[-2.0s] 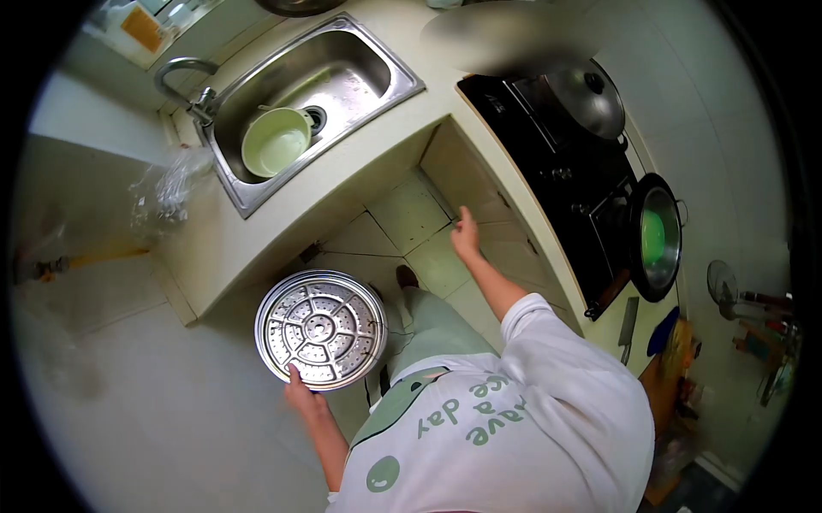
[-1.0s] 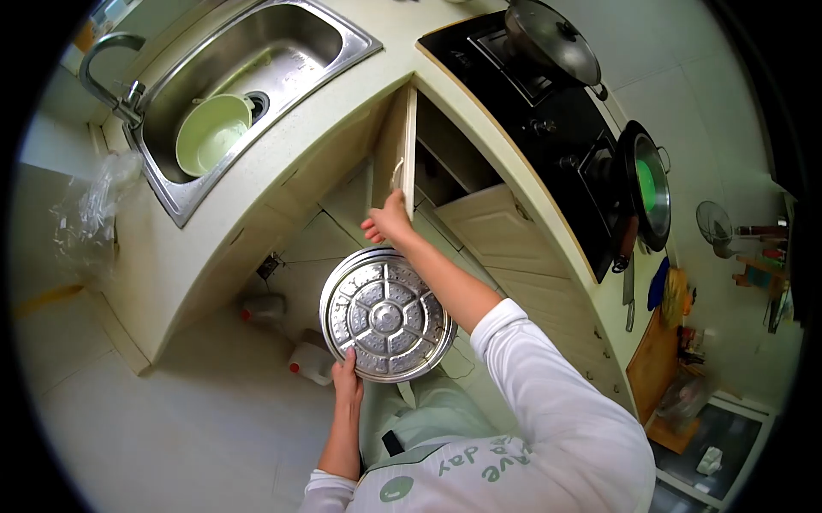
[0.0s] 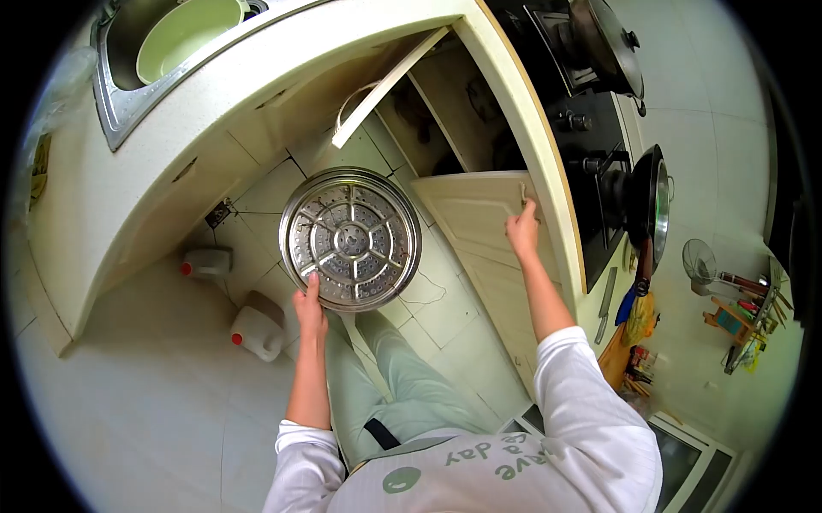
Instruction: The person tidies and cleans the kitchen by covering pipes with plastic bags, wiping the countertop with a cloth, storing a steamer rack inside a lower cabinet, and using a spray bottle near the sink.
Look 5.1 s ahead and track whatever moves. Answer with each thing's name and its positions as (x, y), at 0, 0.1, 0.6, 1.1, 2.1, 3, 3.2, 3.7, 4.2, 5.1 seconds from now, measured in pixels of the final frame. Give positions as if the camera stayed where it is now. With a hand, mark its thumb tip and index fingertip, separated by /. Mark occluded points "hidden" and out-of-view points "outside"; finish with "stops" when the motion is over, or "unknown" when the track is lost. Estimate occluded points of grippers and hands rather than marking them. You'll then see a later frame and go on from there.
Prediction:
round steel steamer rack: (351, 240) (349, 240) (364, 232) (514, 197) hidden hidden hidden hidden hidden hidden
cream cabinet door: (383, 92) (383, 92) (383, 92) (383, 92) (383, 92) (472, 116) (482, 109) (484, 114) (484, 114) hidden
cream cabinet door: (478, 224) (476, 238) (482, 284) (486, 290) (511, 265) (547, 229) (553, 224) (559, 223) (559, 223) hidden
left hand: (314, 275)/(318, 270) (312, 274)/(316, 269) (329, 262)/(333, 259) (493, 200)/(493, 206) (530, 169)/(530, 154) (547, 183)/(528, 157) (554, 183)/(535, 153) (546, 176)/(527, 144) (332, 253)/(315, 248) unknown
right hand: (513, 220)/(526, 200) (505, 241)/(513, 223) (485, 341)/(483, 328) (495, 339)/(495, 331) (516, 306)/(514, 296) (536, 223)/(539, 202) (540, 211)/(545, 191) (539, 240)/(551, 210) (492, 221)/(486, 208) outside

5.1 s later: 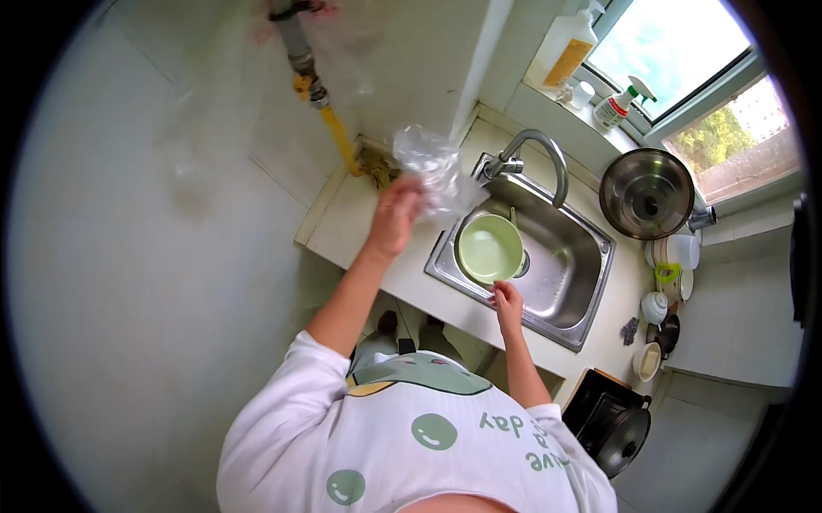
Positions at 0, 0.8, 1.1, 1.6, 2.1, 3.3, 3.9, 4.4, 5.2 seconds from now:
clear plastic bag: (434, 169) (400, 255) (393, 270) (393, 272) (365, 276) stops
green and white spray bottle: (616, 106) (616, 106) (616, 106) (621, 106) (601, 222) (502, 191) (461, 208) (445, 226) (463, 239)
left hand: (417, 194)/(420, 185) (377, 233)/(389, 213) (401, 265)/(409, 237) (437, 231)/(434, 205) (515, 231)/(505, 192) (498, 235)/(475, 187) (473, 246)/(443, 209) (462, 261)/(439, 236) (479, 277)/(451, 246)
right hand: (497, 289)/(494, 283) (582, 223)/(582, 214) (614, 144)/(628, 140) (622, 92)/(646, 103) (609, 207)/(611, 185) (512, 158)/(505, 167) (453, 184)/(461, 189) (431, 204)/(439, 206) (446, 212)/(454, 216)

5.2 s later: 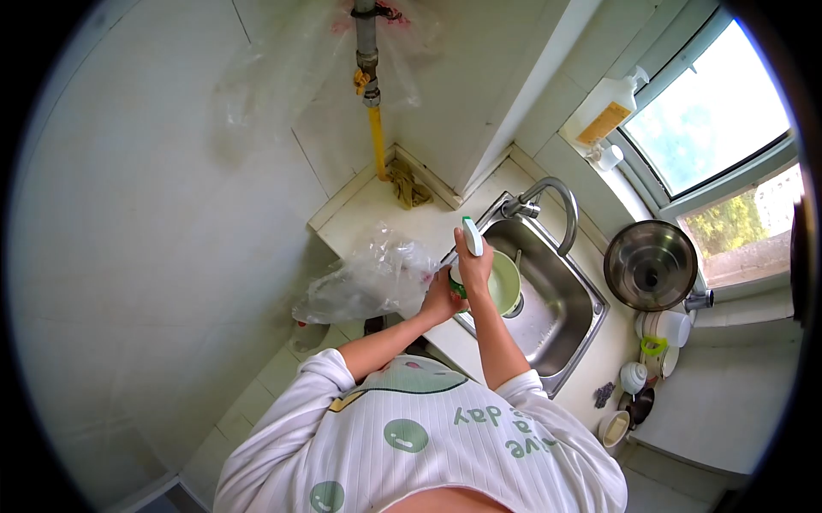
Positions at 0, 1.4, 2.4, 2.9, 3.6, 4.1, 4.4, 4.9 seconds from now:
clear plastic bag: (369, 277) (380, 307) (347, 317) (292, 313) (367, 264) (361, 250) stops
green and white spray bottle: (465, 263) (365, 266) (390, 280) (399, 282) (461, 283) (470, 277) (480, 264) (499, 228)
left hand: (471, 302)/(452, 267) (364, 313)/(362, 294) (329, 294)/(336, 295) (260, 281)/(268, 279) (348, 245)/(342, 231) (458, 283)/(452, 243) (477, 296)/(467, 261) (492, 260)/(482, 226)
right hand: (456, 232)/(462, 239) (362, 221)/(365, 228) (392, 232)/(394, 237) (395, 240)/(401, 241) (462, 241)/(465, 245) (478, 237)/(476, 244) (489, 228)/(487, 234) (515, 196)/(512, 200)

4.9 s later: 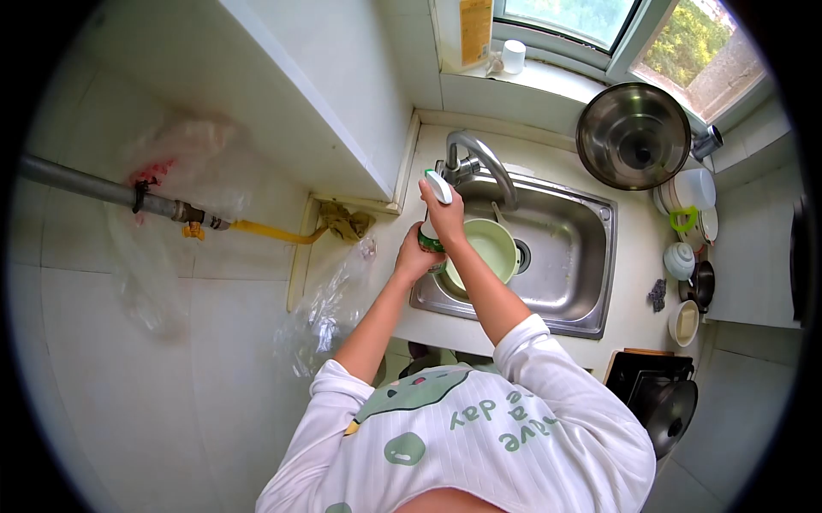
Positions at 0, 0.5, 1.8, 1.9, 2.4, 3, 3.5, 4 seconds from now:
green and white spray bottle: (433, 221) (445, 219) (505, 170) (506, 173) (525, 192) (536, 199) (543, 207) (554, 208)
left hand: (446, 255)/(421, 224) (452, 257)/(438, 221) (504, 241)/(484, 217) (514, 229)/(492, 204) (536, 229)/(509, 197) (541, 234)/(518, 204) (543, 240)/(529, 210) (548, 239)/(536, 208)
right hand: (423, 182)/(427, 185) (438, 185)/(444, 195) (478, 133)/(480, 135) (482, 138)/(482, 141) (510, 146)/(513, 151) (531, 152)/(531, 162) (549, 160)/(546, 170) (567, 164)/(563, 174)

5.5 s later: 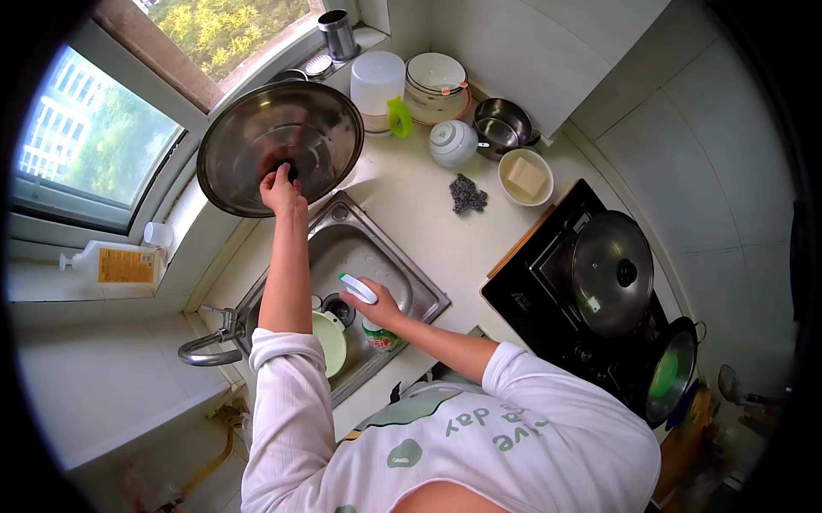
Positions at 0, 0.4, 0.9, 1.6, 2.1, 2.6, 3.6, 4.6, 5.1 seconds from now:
green and white spray bottle: (374, 321) (379, 341) (394, 337) (389, 281) (391, 292) (386, 301) (637, 347) (718, 203) (676, 225)
large steel pot lid: (280, 149) (369, 167) (519, 180) (530, 192) (516, 215) (503, 241) (495, 236) stops
left hand: (285, 162)/(274, 173) (367, 199)/(355, 197) (507, 209)/(499, 199) (530, 188)/(521, 182) (516, 215)/(505, 209) (505, 236)/(497, 226) (548, 315)/(550, 287) (690, 237)/(679, 192) (681, 261)/(680, 224)
right hand: (343, 297)/(351, 293) (344, 318)/(348, 307) (364, 322)/(367, 299) (385, 294)/(382, 276) (373, 305)/(381, 276) (367, 315)/(375, 289) (698, 307)/(682, 304) (733, 160)/(726, 157) (670, 185)/(668, 184)

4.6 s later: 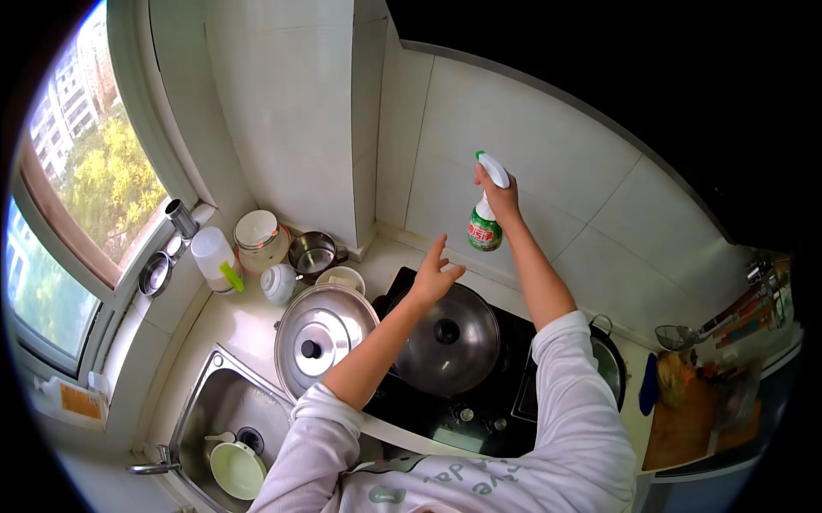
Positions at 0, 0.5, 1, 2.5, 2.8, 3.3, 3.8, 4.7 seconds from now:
green and white spray bottle: (487, 215) (477, 261) (470, 260) (477, 255) (344, 351) (246, 480) (193, 424) (201, 357)
left hand: (463, 268)/(441, 235) (463, 294)/(452, 262) (463, 297)/(449, 267) (434, 314)/(413, 272) (344, 392)/(310, 352) (261, 503)/(239, 485) (211, 446)/(180, 433) (215, 380)/(191, 366)
right hand: (477, 165)/(477, 167) (447, 231)/(453, 230) (441, 238)/(448, 236) (479, 201)/(475, 206) (349, 286)/(344, 291) (218, 449)/(221, 444) (173, 386)/(178, 393) (190, 323)/(192, 330)

